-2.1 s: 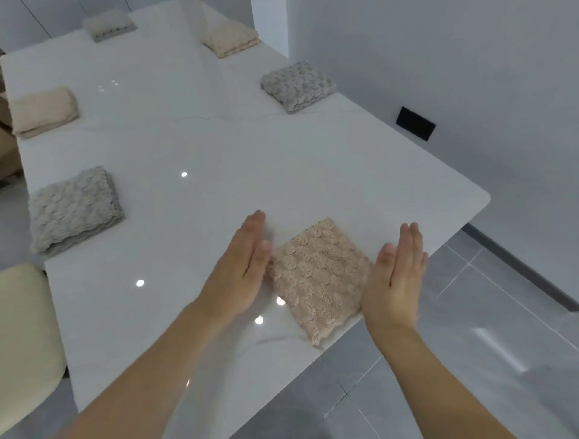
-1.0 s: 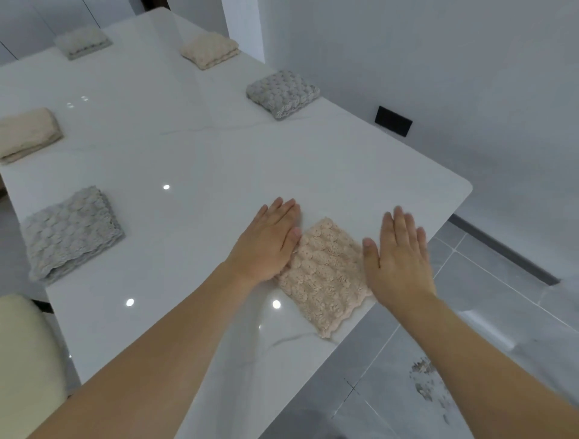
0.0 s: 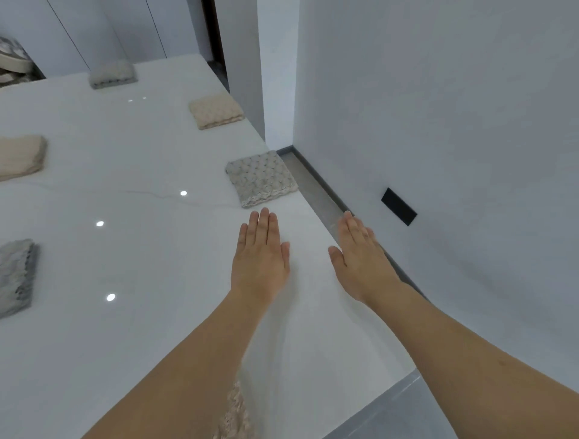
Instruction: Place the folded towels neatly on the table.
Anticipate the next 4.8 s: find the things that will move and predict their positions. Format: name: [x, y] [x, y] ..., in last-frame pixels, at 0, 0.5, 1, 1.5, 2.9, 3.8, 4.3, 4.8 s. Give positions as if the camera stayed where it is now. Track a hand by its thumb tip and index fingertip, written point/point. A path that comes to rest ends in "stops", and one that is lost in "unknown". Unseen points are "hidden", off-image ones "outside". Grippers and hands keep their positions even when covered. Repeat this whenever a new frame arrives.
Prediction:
left hand: [283, 239]/[268, 214] [312, 206]/[289, 189] [304, 182]/[278, 173] [268, 176]/[240, 185] [248, 166]/[232, 161] [222, 109]/[200, 117] [210, 97]/[192, 107] [209, 101]/[193, 116]
right hand: [334, 245]/[343, 216] [349, 203]/[346, 181] [332, 169]/[320, 153] [275, 143]/[258, 137] [263, 159]/[255, 146] [227, 86]/[212, 85] [204, 81]/[188, 83] [203, 100]/[187, 105]

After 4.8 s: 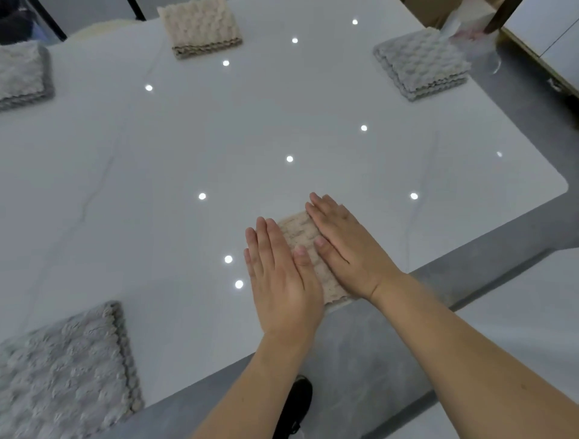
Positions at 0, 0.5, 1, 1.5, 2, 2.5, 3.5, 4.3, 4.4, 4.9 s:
folded beige towel: [309, 255] [312, 264] [303, 269] [311, 249] stops
left hand: [294, 248]/[265, 221] [260, 223]/[258, 192] [315, 236]/[335, 205] [309, 196]/[319, 164] [429, 176]/[419, 142] [477, 111]/[460, 79] [403, 54]/[370, 49] [388, 73]/[362, 65] [387, 74]/[362, 66] [382, 76]/[356, 70]
right hand: [316, 233]/[309, 202] [400, 235]/[418, 212] [345, 256]/[383, 241] [392, 243]/[418, 220] [466, 189]/[475, 157] [498, 114]/[502, 83] [414, 35]/[392, 21] [396, 56]/[374, 44] stops

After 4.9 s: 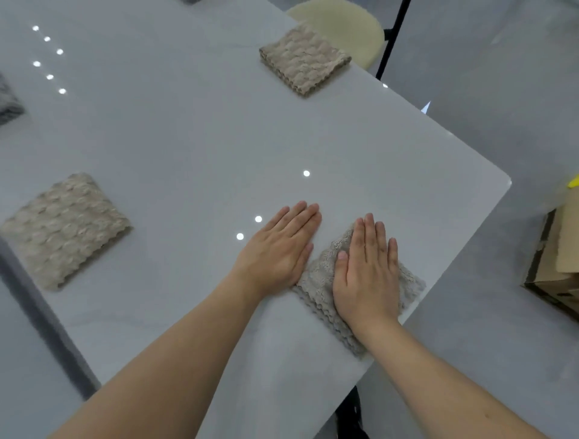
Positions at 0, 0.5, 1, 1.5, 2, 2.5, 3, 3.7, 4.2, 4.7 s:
folded beige towel: [304, 59] [304, 59] [304, 59] [304, 59] [304, 59] [304, 59] [304, 59] [304, 59] [301, 73] [298, 82]
left hand: [309, 240]/[313, 212] [324, 291]/[291, 265] [334, 291]/[296, 267] [352, 253]/[355, 222] [311, 229]/[294, 198] [349, 176]/[318, 154] [356, 136]/[324, 121] [317, 65]/[290, 59] [282, 39]/[266, 41] [284, 55]/[256, 52]
right hand: [346, 252]/[363, 221] [362, 242]/[344, 213] [368, 251]/[351, 215] [395, 273]/[406, 242] [410, 266]/[415, 226] [390, 172]/[374, 140] [393, 119]/[369, 96] [347, 31]/[333, 12] [309, 18]/[293, 6] [304, 37]/[289, 21]

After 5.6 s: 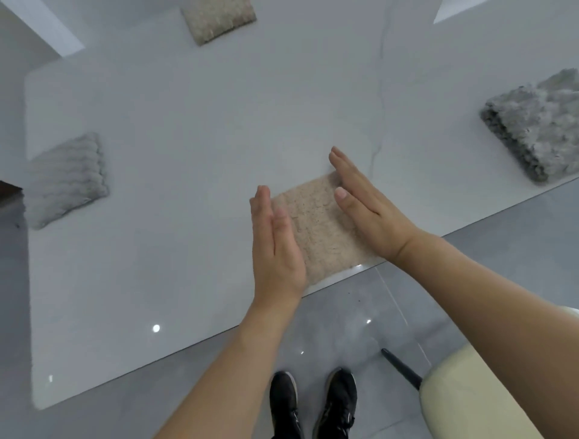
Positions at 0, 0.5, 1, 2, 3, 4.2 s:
folded beige towel: [322, 228] [323, 229] [332, 237] stops
folded gray towel: [537, 125] [537, 125] [537, 125] [555, 124] [541, 132] [547, 135]
left hand: [277, 209]/[264, 187] [283, 227]/[262, 197] [350, 167]/[337, 135] [516, 68]/[515, 52] [526, 69]/[523, 54] [531, 126]/[490, 99]
right hand: [337, 189]/[333, 157] [361, 202]/[359, 167] [419, 173]/[435, 133] outside outside outside

